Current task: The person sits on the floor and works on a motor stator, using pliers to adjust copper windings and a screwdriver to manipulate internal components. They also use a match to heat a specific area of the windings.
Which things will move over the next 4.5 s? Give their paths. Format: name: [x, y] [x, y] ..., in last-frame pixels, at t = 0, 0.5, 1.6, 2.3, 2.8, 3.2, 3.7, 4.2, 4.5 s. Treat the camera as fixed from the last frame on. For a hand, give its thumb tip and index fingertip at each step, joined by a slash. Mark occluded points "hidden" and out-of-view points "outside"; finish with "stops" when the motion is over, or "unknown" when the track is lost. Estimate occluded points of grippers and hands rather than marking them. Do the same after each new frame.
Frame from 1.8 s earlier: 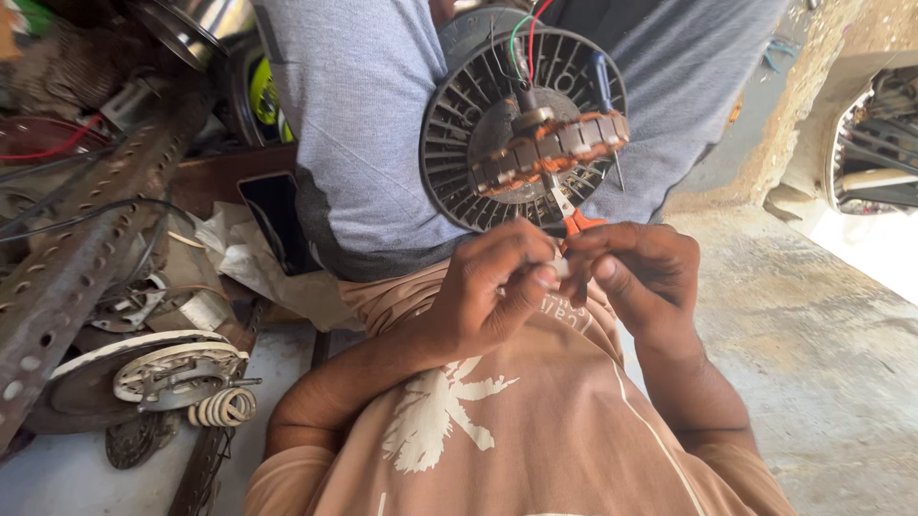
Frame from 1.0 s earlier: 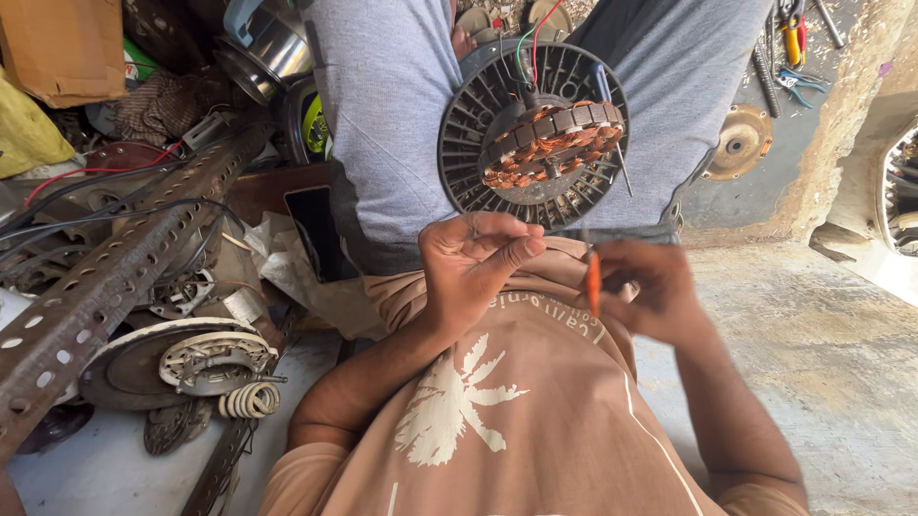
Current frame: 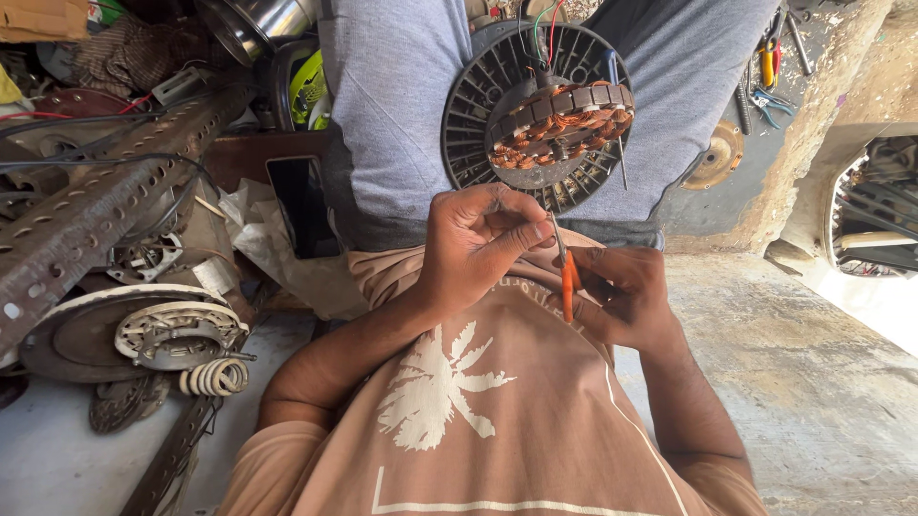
orange-handled scissors: [567, 272] [585, 219] [595, 199] stops
small white insulation paper piece: [546, 218] [538, 217] [573, 259] [563, 249] [563, 233] [563, 235] [575, 239] [576, 241] [564, 228]
left hand: [542, 229]/[539, 221] [530, 219]/[543, 201] [563, 252]/[538, 195] [557, 250]/[535, 222] [561, 236]/[557, 228] [559, 226]/[552, 226] [570, 235]/[567, 233] [567, 242]/[565, 234] [558, 229]/[556, 227]
right hand: [567, 297]/[564, 259] [589, 239]/[596, 225] [585, 261]/[582, 249] [580, 255]/[573, 242] [580, 241]/[574, 228] [570, 243]/[591, 215] [581, 247]/[579, 233] [584, 243]/[581, 232] [563, 243]/[573, 221]

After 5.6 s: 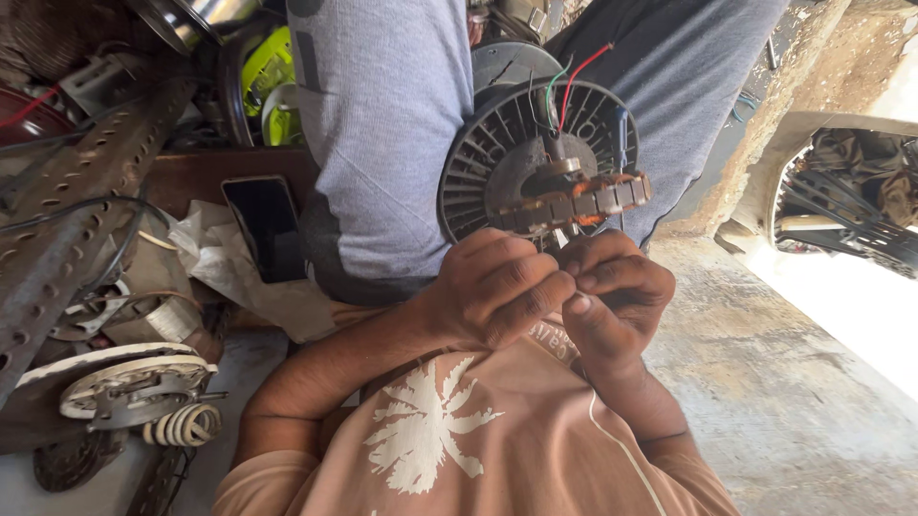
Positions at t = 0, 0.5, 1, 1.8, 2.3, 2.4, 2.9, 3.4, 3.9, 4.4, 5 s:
motor stator with copper windings: [571, 204] [566, 238] [560, 254] [574, 251] [575, 248] [575, 248] [578, 245] [583, 245] [581, 245] stops
left hand: [567, 300]/[567, 279] [549, 294]/[539, 276] [557, 324]/[544, 258] [571, 292]/[570, 241] [572, 284]/[569, 239] [573, 286]/[568, 239] [575, 286]/[571, 239] [578, 284]/[573, 238] [578, 285]/[573, 241] [576, 292]/[575, 239] [575, 283]/[573, 245]
right hand: [575, 300]/[584, 286] [654, 349]/[688, 336] [667, 310]/[697, 306] [613, 282]/[629, 288] [614, 279]/[618, 288] [617, 283]/[621, 292] [611, 280]/[620, 291] [616, 281]/[624, 288] [615, 286]/[624, 293] [610, 266]/[619, 269] [601, 271]/[612, 277]

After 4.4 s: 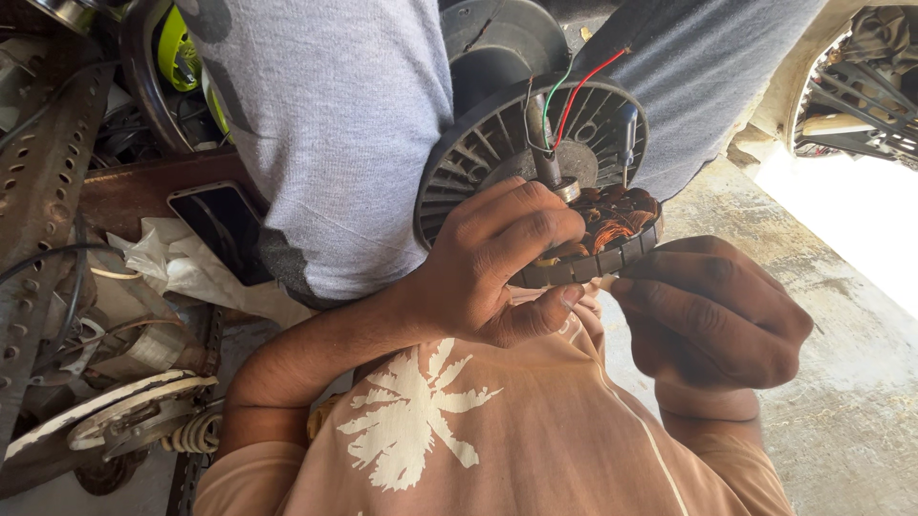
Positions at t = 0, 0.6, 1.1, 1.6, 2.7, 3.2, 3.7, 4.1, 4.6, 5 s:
motor stator with copper windings: [581, 234] [575, 238] [568, 241] [563, 240] [556, 219] [551, 212] [546, 207] [561, 201] [568, 197] [565, 215]
left hand: [579, 295]/[576, 230] [578, 281]/[574, 241] [572, 280]/[579, 234] [569, 276]/[574, 236] [585, 284]/[556, 231] [562, 258]/[561, 226] [562, 249]/[556, 225] [572, 258]/[558, 224] [566, 263]/[553, 222] [564, 284]/[529, 191]
right hand: [619, 258]/[629, 267] [608, 263]/[622, 274] [609, 263]/[616, 266] [614, 262]/[600, 269] [597, 269]/[619, 245] [602, 276]/[626, 242] [597, 263]/[619, 219] [595, 264]/[635, 214] [583, 264]/[641, 205] [626, 265]/[679, 196]

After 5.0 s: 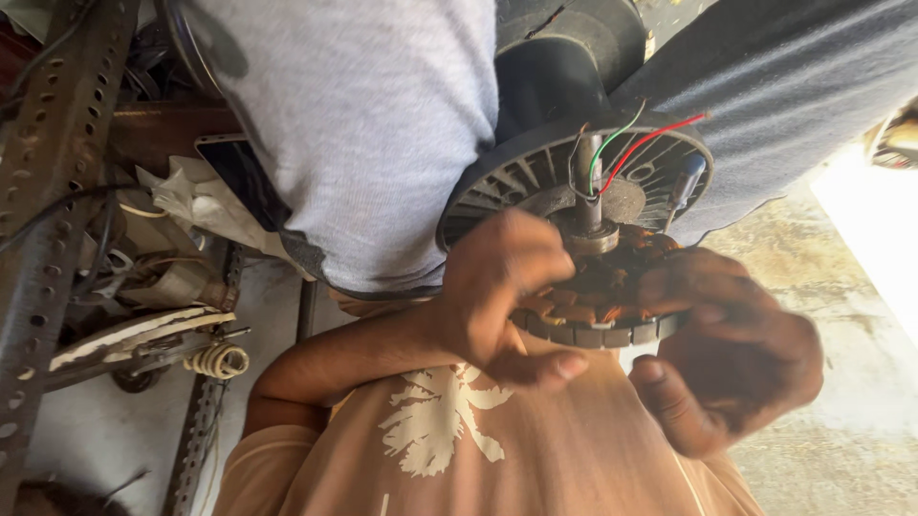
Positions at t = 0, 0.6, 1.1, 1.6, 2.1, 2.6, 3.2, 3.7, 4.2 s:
motor stator with copper windings: [597, 290] [601, 360] [600, 382] [623, 498] [623, 486] outside [592, 448] [631, 500] outside
blue-handled screwdriver: [684, 186] [684, 186] [684, 186] [684, 186] [684, 186] hidden hidden outside outside
left hand: [580, 363]/[564, 260] [574, 425]/[557, 238] [589, 450]/[564, 258] outside/[605, 372] [583, 507]/[584, 370] [552, 491]/[608, 421] [476, 447]/[583, 418] [530, 512]/[634, 458] outside
right hand: [648, 350]/[723, 305] [685, 404]/[718, 336] [697, 451]/[704, 365] outside/[737, 492] outside/[738, 515] outside [674, 342]/[728, 323] outside outside

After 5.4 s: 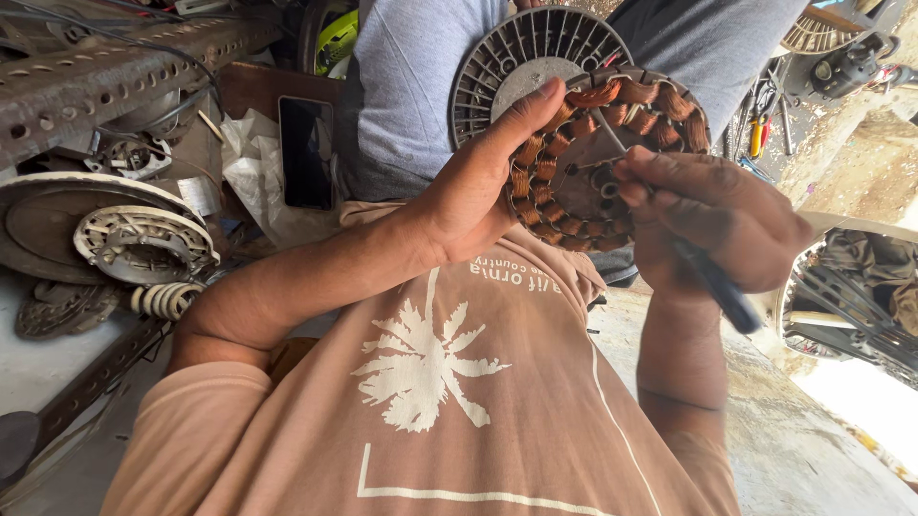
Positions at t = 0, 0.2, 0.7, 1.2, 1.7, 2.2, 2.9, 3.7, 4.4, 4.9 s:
motor stator with copper windings: [607, 162] [599, 160] [574, 153] [566, 149] [590, 169] [585, 136] [593, 96] [581, 104] stops
blue-handled screwdriver: [688, 244] [656, 253] [607, 259] [662, 269] [783, 193] [731, 112] [707, 170] [681, 165] [649, 223] [663, 163]
left hand: [542, 87]/[606, 121] [536, 89]/[605, 124] [564, 125]/[577, 155] [561, 147]/[569, 158] [575, 214]/[599, 92] [576, 228]/[621, 133] [559, 193]/[593, 123] [556, 173]/[555, 165] [559, 166]/[565, 156] [563, 169]/[569, 158]
right hand: [657, 175]/[655, 199] [622, 175]/[640, 211] [572, 193]/[598, 225] [583, 196]/[634, 225] [779, 176]/[802, 160] [723, 104]/[713, 103] [650, 164]/[658, 167] [617, 155]/[633, 165] [606, 186]/[621, 204] [682, 172]/[710, 156]

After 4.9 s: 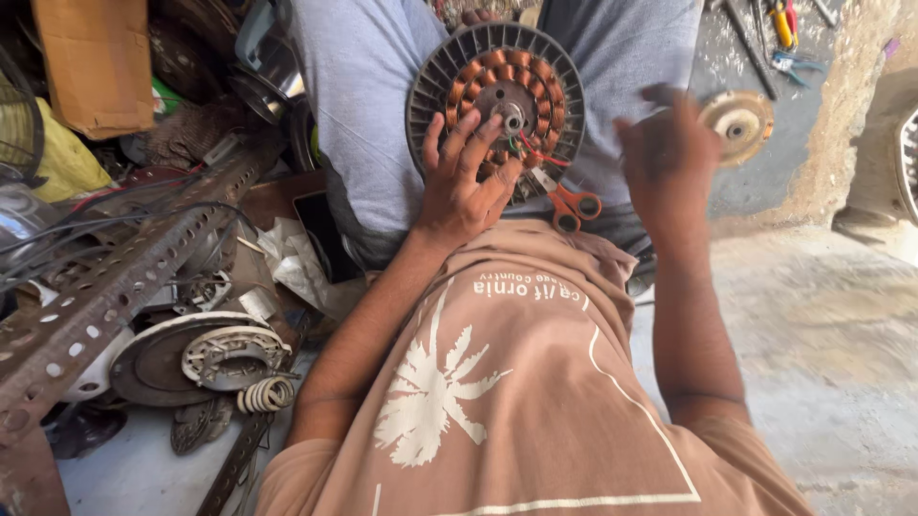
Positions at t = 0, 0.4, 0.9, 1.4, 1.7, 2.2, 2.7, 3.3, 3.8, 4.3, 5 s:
motor stator with copper windings: [505, 109] [508, 113] [516, 113] [531, 119] [520, 118] [500, 106] [520, 89] [517, 92] stops
blue-handled screwdriver: [588, 135] [577, 89] [585, 95] [585, 95] [585, 95] [617, 128] [648, 160] [641, 158] [632, 173] [586, 173] [591, 163]
left hand: [518, 172]/[519, 161] [513, 183]/[502, 172] [539, 128]/[535, 98] [480, 42]/[499, 44] [474, 46]/[490, 49] [523, 126]/[517, 98] [525, 141]/[508, 134] [524, 136]/[512, 128] [522, 147]/[506, 142] [524, 153]/[508, 145] [530, 158]/[513, 148]
right hand: [625, 132]/[642, 108] [581, 144]/[588, 115] [594, 146]/[596, 128] [589, 166]/[596, 145] [580, 163]/[586, 138] [596, 132]/[608, 97] [621, 158]/[644, 151] [612, 159]/[636, 150] [603, 168]/[630, 169] [566, 167]/[582, 162] [568, 159]/[587, 153]

